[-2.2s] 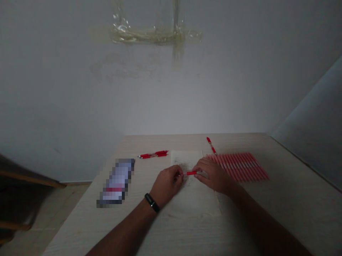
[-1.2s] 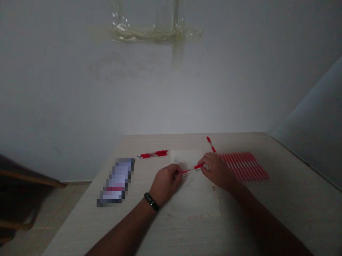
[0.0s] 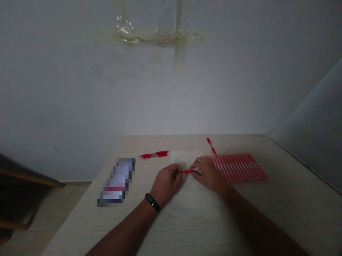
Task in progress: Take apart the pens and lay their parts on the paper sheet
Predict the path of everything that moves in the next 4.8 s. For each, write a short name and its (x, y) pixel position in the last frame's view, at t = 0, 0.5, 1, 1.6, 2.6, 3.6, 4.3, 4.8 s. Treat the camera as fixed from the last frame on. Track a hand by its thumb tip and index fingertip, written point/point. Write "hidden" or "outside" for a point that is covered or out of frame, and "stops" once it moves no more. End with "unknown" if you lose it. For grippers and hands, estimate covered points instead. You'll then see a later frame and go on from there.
thin red ink refill: (184, 171) (193, 166) (201, 162) (202, 174) stops
red and clear upper pen barrel with clip: hidden hidden hidden hidden (184, 181) (186, 182) (187, 180) (191, 183)
left hand: (180, 174)/(182, 175) (183, 179)/(185, 179) (180, 173)/(184, 171) (181, 173)/(181, 166) (187, 185)/(191, 182) (185, 187)/(193, 182) (185, 185)/(188, 180) (193, 186)/(198, 186)
right hand: (193, 173)/(191, 170) (190, 177)/(190, 176) (206, 165)/(206, 165) (202, 175)/(202, 176) (199, 182)/(199, 180) (197, 188)/(196, 186) (206, 180)/(205, 180) (211, 177)/(209, 176)

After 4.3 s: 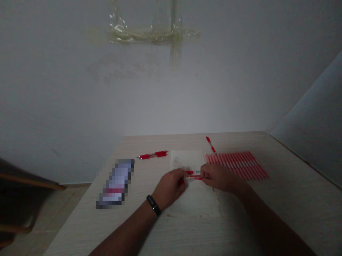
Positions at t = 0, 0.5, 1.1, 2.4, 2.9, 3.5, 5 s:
red and clear upper pen barrel with clip: (186, 179) (190, 183) (196, 187) stops
left hand: (184, 185)/(188, 180) (193, 186)/(198, 186) (196, 182)/(197, 180) (188, 182)/(190, 182) (188, 182)/(189, 181) (182, 171)/(183, 174) (179, 166)/(176, 174)
right hand: (206, 179)/(205, 179) (211, 176)/(209, 175) (208, 176)/(207, 176) (208, 181)/(207, 180) (208, 182)/(206, 179) (209, 169)/(211, 170) (212, 160)/(216, 165)

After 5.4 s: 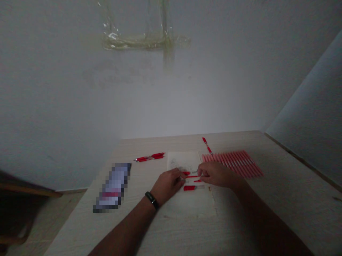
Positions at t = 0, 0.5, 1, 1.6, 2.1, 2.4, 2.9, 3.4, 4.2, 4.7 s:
red and clear upper pen barrel with clip: (192, 188) (192, 188) (192, 188) (192, 188) (192, 188) (192, 188) (193, 187) (185, 174) (185, 175) (182, 173)
small red click plunger: (198, 181) (196, 175) (192, 175) (188, 175) (186, 175) (188, 176) (197, 171) (199, 167) hidden hidden
small white click mechanism piece: (187, 181) (186, 177) (187, 175) hidden hidden hidden (192, 174) (194, 169) (192, 171) hidden
left hand: (184, 181)/(186, 180) (183, 178)/(184, 178) (184, 176)/(184, 177) (186, 178)/(185, 179) (187, 178)/(184, 179) (188, 179)/(186, 178) (191, 190)/(192, 188) (182, 179)/(182, 178) (182, 179)/(184, 178) (182, 176)/(183, 177)
right hand: (204, 178)/(201, 177) (199, 176)/(198, 177) (196, 176)/(195, 175) (191, 179)/(191, 179) (188, 180)/(188, 179) (189, 179)/(189, 179) (197, 173)/(195, 173) (200, 168)/(199, 169) (197, 172)/(193, 172) (196, 170)/(194, 170)

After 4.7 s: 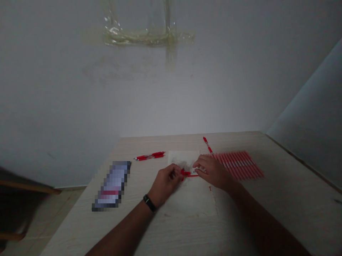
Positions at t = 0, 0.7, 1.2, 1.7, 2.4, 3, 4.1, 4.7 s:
clear pen barrel with red grip: (187, 174) (187, 174) (187, 174) (187, 174) (189, 166) (192, 165) (191, 168) (191, 170)
red and clear upper pen barrel with clip: (183, 172) (183, 178) (183, 180) (183, 184) (179, 176) (175, 174) stops
left hand: (183, 176)/(183, 177) (185, 180)/(185, 179) (184, 184)/(188, 182) (184, 187)/(186, 186) (182, 180)/(183, 178) (177, 177)/(180, 174) (180, 175)/(183, 173) (180, 174)/(182, 173)

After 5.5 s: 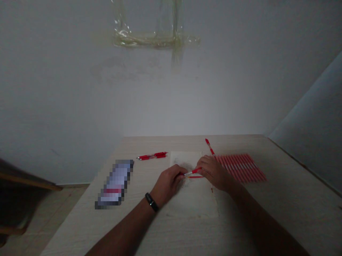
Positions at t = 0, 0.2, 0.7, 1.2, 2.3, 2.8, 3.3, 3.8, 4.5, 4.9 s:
clear pen barrel with red grip: (194, 171) (195, 170) (195, 172) (194, 174) (193, 181) (191, 177) (185, 168) (181, 164) (188, 171) (187, 171)
thin red ink refill: (197, 177) (197, 177) (197, 177) (197, 177) (197, 177) (198, 176) (197, 163) (199, 160) (195, 168) hidden
red and clear upper pen barrel with clip: (180, 176) hidden hidden hidden hidden hidden (175, 174) (172, 171) hidden hidden
left hand: (184, 175)/(188, 175) (184, 174)/(188, 175) (185, 176)/(188, 177) (186, 180)/(184, 180) (187, 183)/(187, 185) (184, 181)/(185, 181) (180, 175)/(180, 175) (178, 171)/(178, 172) (182, 174)/(183, 175) (182, 174)/(183, 175)
right hand: (197, 170)/(196, 174) (198, 170)/(195, 172) (197, 171)/(199, 176) (195, 176)/(200, 178) (200, 172)/(200, 171) (199, 177)/(198, 176) (202, 165)/(201, 166) (203, 161)/(200, 161) (197, 170)/(193, 167) (199, 169)/(199, 169)

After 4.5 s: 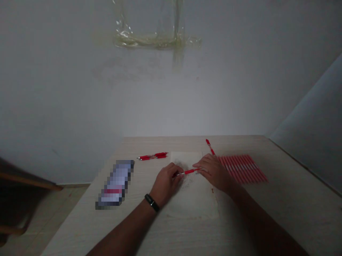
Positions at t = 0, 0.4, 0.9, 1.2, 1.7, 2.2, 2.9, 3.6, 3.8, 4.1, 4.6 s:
right hand: (197, 171)/(194, 168) (200, 169)/(200, 170) (197, 172)/(197, 172) (198, 173)/(198, 172) (198, 170)/(198, 172) (199, 170)/(197, 168) (197, 173)/(194, 170) (198, 172)/(199, 173) (197, 174)/(198, 174) (196, 176)/(198, 177) (198, 177)/(198, 178)

